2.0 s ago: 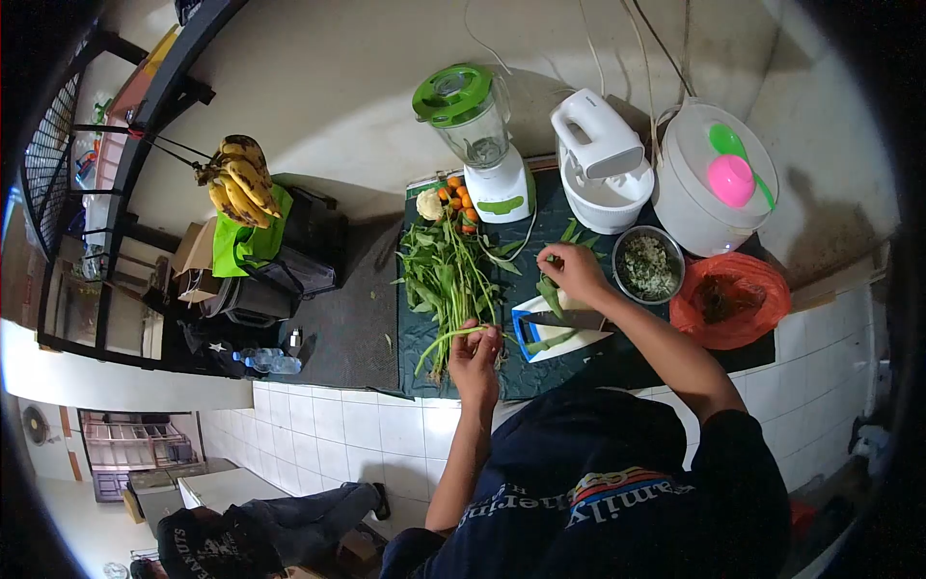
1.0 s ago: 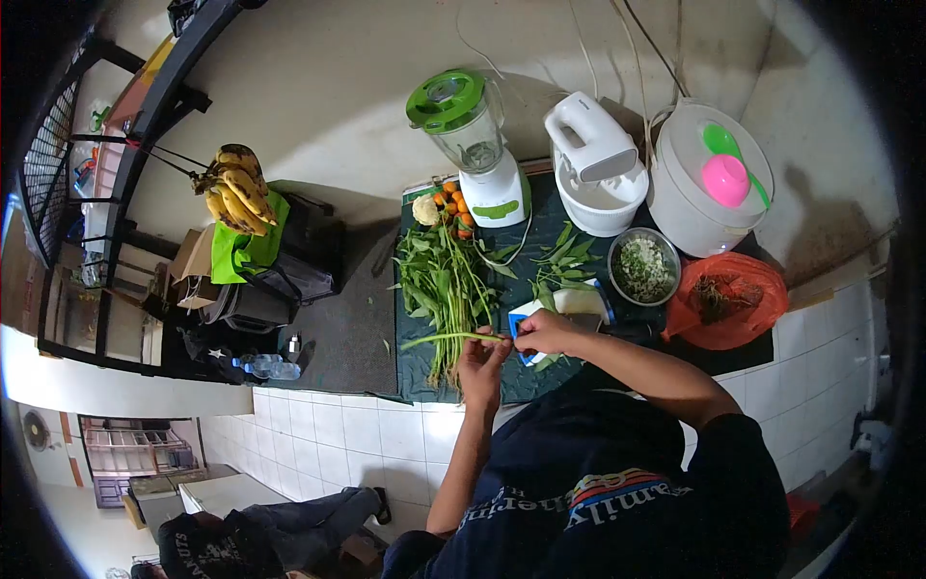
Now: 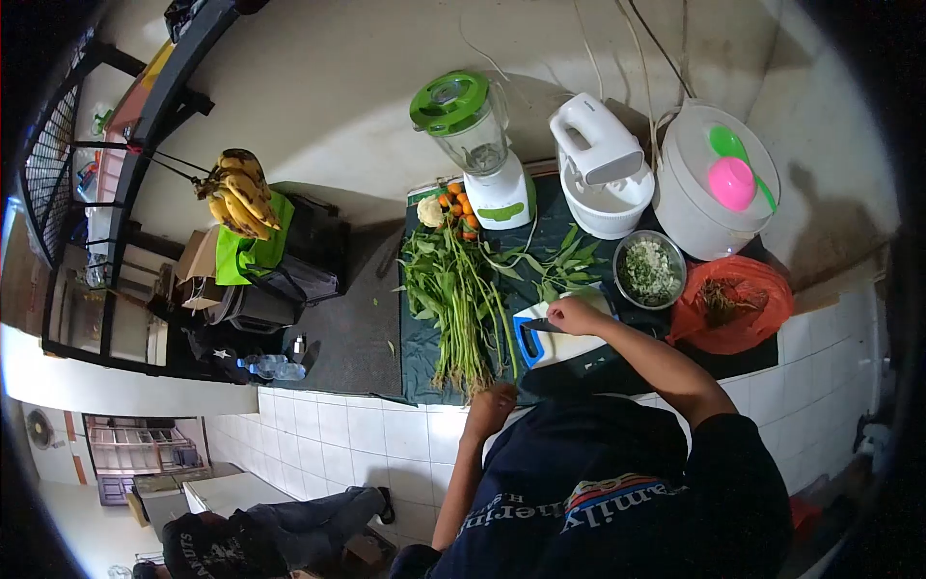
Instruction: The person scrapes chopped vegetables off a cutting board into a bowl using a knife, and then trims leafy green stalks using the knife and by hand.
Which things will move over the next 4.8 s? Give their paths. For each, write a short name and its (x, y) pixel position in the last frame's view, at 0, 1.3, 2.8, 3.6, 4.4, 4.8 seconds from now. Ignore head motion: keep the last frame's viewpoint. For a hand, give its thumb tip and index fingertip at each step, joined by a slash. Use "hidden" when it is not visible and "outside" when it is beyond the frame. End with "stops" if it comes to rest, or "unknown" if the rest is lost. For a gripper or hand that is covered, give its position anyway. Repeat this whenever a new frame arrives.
large kitchen knife with black handle: (541, 326) (599, 329) (583, 331) (582, 335) (569, 321) (574, 341)
long green water spinach stalk: (509, 336) (533, 319) (566, 332) (568, 334) (552, 344) (559, 344)
left hand: (513, 401)/(514, 392) (518, 367)/(515, 350) (544, 365)/(540, 361) (546, 369)/(542, 368) (529, 374)/(530, 362) (549, 356)/(548, 349)
right hand: (552, 320)/(550, 320) (632, 348)/(634, 324) (612, 363)/(615, 349) (608, 368)/(611, 355) (589, 344)/(596, 340) (595, 374)/(603, 369)

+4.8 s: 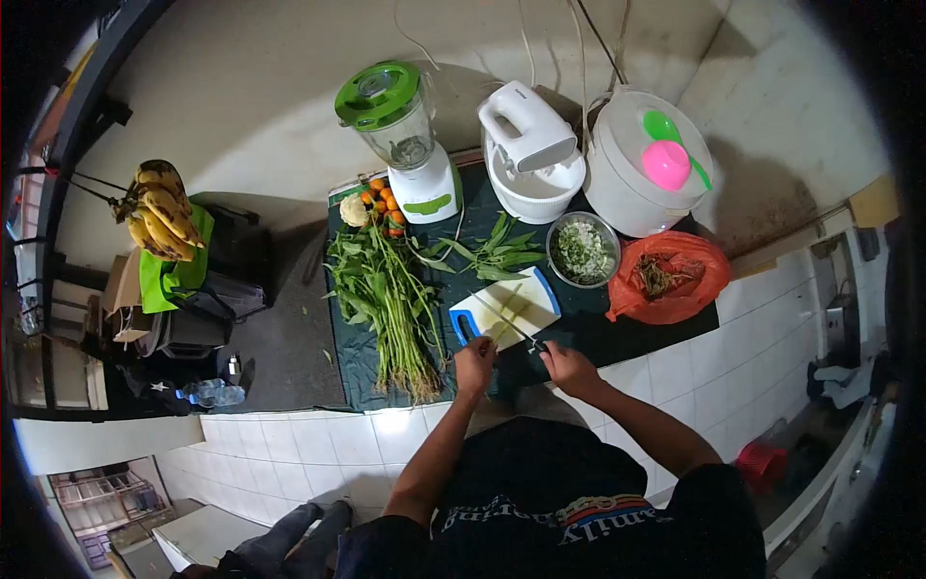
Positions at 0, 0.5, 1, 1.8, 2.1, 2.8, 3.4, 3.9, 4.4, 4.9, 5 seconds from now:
large kitchen knife with black handle: (517, 329) (516, 330) (515, 329) (510, 323) (509, 320) (505, 336) (499, 328) (558, 330) (571, 328) (558, 317) (553, 318)
right hand: (543, 358)/(550, 352) (539, 363)/(545, 355) (534, 358)/(543, 351) (531, 353)/(535, 341) (535, 356)/(540, 344) (524, 367)/(531, 356) (521, 359)/(527, 342) (578, 382)/(583, 368) (601, 373)/(603, 361) (594, 348)/(595, 332) (591, 345)/(591, 330)

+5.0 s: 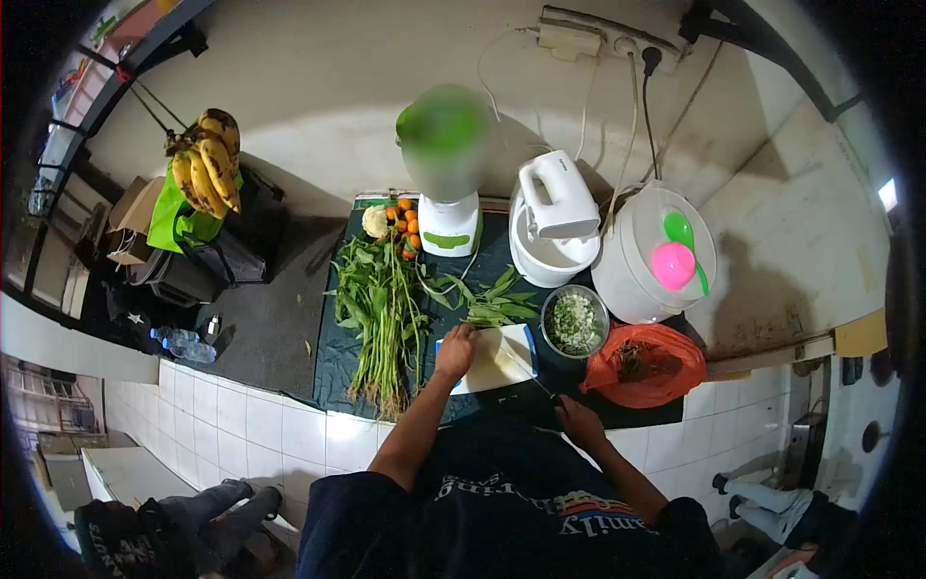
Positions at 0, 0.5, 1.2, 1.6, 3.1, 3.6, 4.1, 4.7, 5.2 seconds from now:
large kitchen knife with black handle: (531, 376) (539, 380) (534, 417) (532, 391) (482, 301) (486, 311) (478, 327) (449, 349) (427, 350)
short green stem piece: hidden hidden hidden (477, 315) (466, 352) (469, 364) (475, 371) (465, 382) (443, 381)
left hand: (474, 342)/(477, 333) (484, 348)/(485, 336) (487, 320)/(490, 315) (475, 318)/(482, 304) (459, 355)/(468, 344) (466, 367)/(471, 357) (471, 373)/(473, 365) (463, 387)/(462, 347) (442, 392)/(444, 346)
right hand: (559, 410)/(562, 395) (560, 413)/(563, 404) (556, 439)/(567, 436) (555, 412)/(567, 410) (510, 388)/(476, 370) (512, 403)/(482, 376) (505, 411)/(489, 376) (482, 426)/(474, 385) (460, 425)/(453, 380)

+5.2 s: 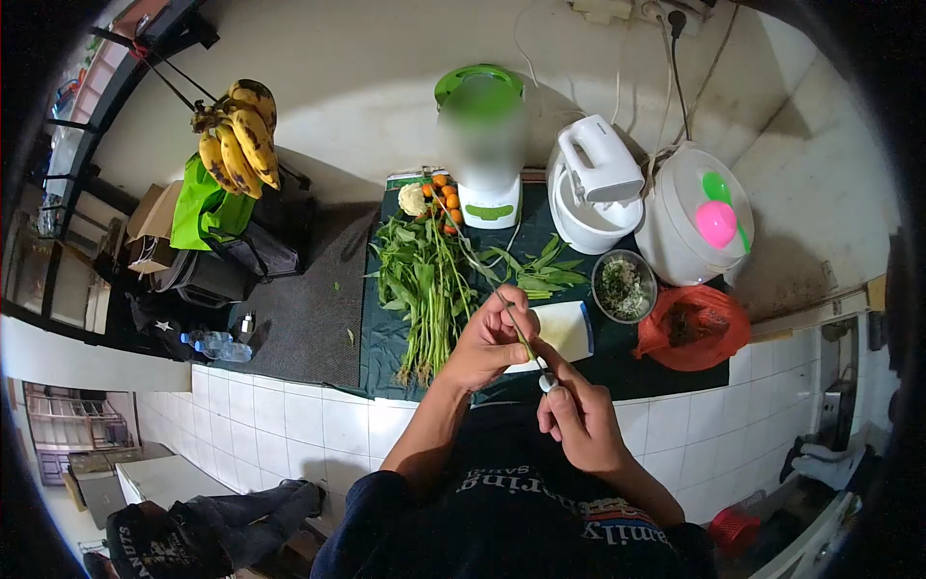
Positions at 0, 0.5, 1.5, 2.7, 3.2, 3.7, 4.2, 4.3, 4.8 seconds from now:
large kitchen knife with black handle: (509, 311) (512, 294) (505, 293) (498, 299) (552, 277) (633, 262) (636, 273) (632, 269) (613, 276)
short green stem piece: (527, 345) (524, 341) (526, 352) (536, 369) (544, 351) (555, 316) (536, 332) (538, 331) hidden
left hand: (528, 356)/(522, 307) (516, 345)/(506, 310) (515, 350)/(508, 305) (517, 350)/(506, 328) (519, 346)/(512, 315) (536, 317)/(532, 302) (519, 334)/(518, 323) (524, 331)/(527, 321) (541, 323)/(540, 317)
right hand: (551, 388)/(539, 342) (556, 379)/(539, 342) (550, 380)/(532, 344) (543, 384)/(525, 348) (569, 373)/(545, 341) (595, 341)/(598, 316) (601, 345)/(607, 320) (598, 343)/(604, 319) (593, 346)/(595, 321)

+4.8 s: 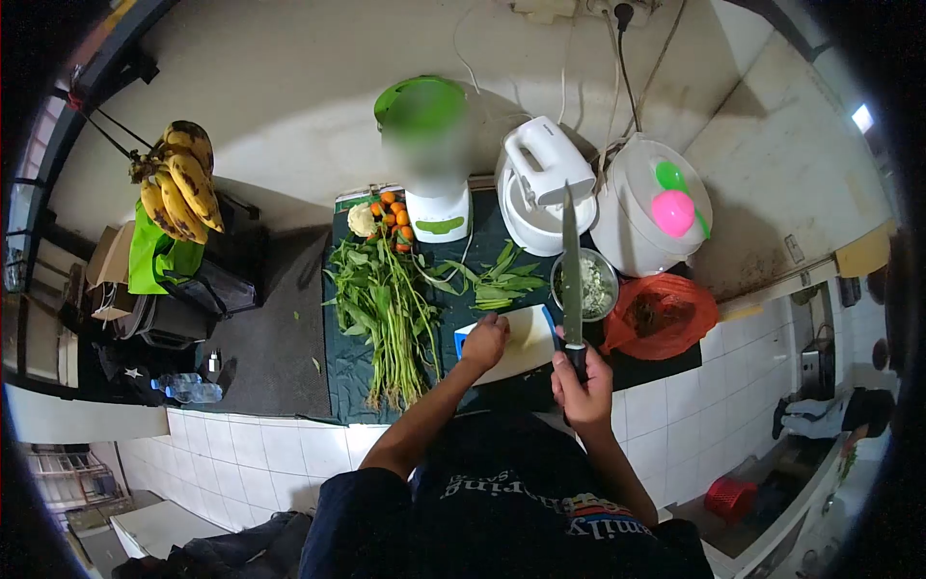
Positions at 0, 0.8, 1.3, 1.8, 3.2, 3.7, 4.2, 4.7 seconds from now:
large kitchen knife with black handle: (572, 284) (492, 273) (502, 265) (500, 274) (443, 319) (451, 310) stops
short green stem piece: hidden (493, 331) (499, 336) (498, 342) (485, 371) (493, 367) stops
left hand: (504, 332)/(502, 327) (489, 339)/(483, 326) (494, 341)/(490, 329) (493, 345)/(490, 335) (483, 375)/(460, 315) (478, 361)/(455, 312) (482, 375)/(467, 329) (475, 367)/(463, 336)
right hand: (559, 357)/(557, 331) (545, 359)/(511, 325) (558, 366)/(509, 348) (558, 377)/(508, 361) (516, 411)/(492, 367) (524, 404)/(494, 362) (519, 410)/(494, 363) (518, 412)/(494, 364)

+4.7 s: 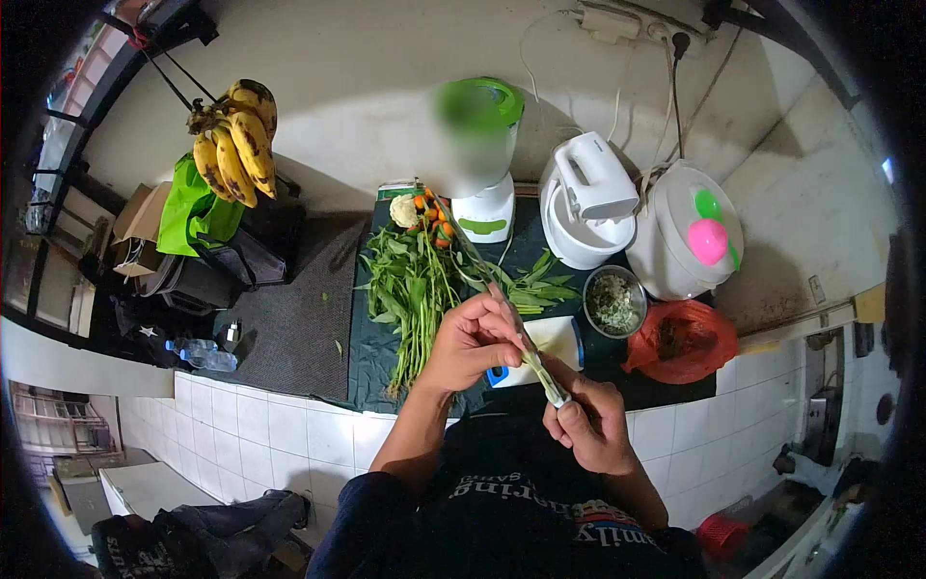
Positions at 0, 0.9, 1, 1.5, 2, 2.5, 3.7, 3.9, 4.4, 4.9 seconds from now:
large kitchen knife with black handle: (502, 304) (493, 309) (499, 304) (510, 302) (496, 306) (503, 299) (613, 324) (599, 320) (552, 320) (559, 280)
short green stem piece: (538, 369) (531, 387) (538, 380) (545, 377) (545, 384) (554, 384) (535, 344) hidden hidden hidden
short green stem piece: hidden hidden hidden hidden hidden hidden hidden hidden (510, 317) (541, 321)
left hand: (520, 361)/(512, 330) (525, 362)/(518, 315) (524, 369)/(526, 312) (526, 361)/(520, 310) (525, 368)/(530, 313) (533, 368)/(539, 309) (528, 350)/(531, 341) (535, 351)/(535, 348) (505, 316)/(508, 309) (538, 339)/(536, 318)
right hand: (560, 407)/(539, 361) (555, 404)/(531, 360) (558, 403)/(532, 360) (561, 400)/(540, 354) (557, 403)/(535, 360) (551, 391)/(535, 347) (621, 375)/(615, 351) (611, 375)/(609, 350) (578, 379)/(569, 357) (589, 364)/(566, 330)

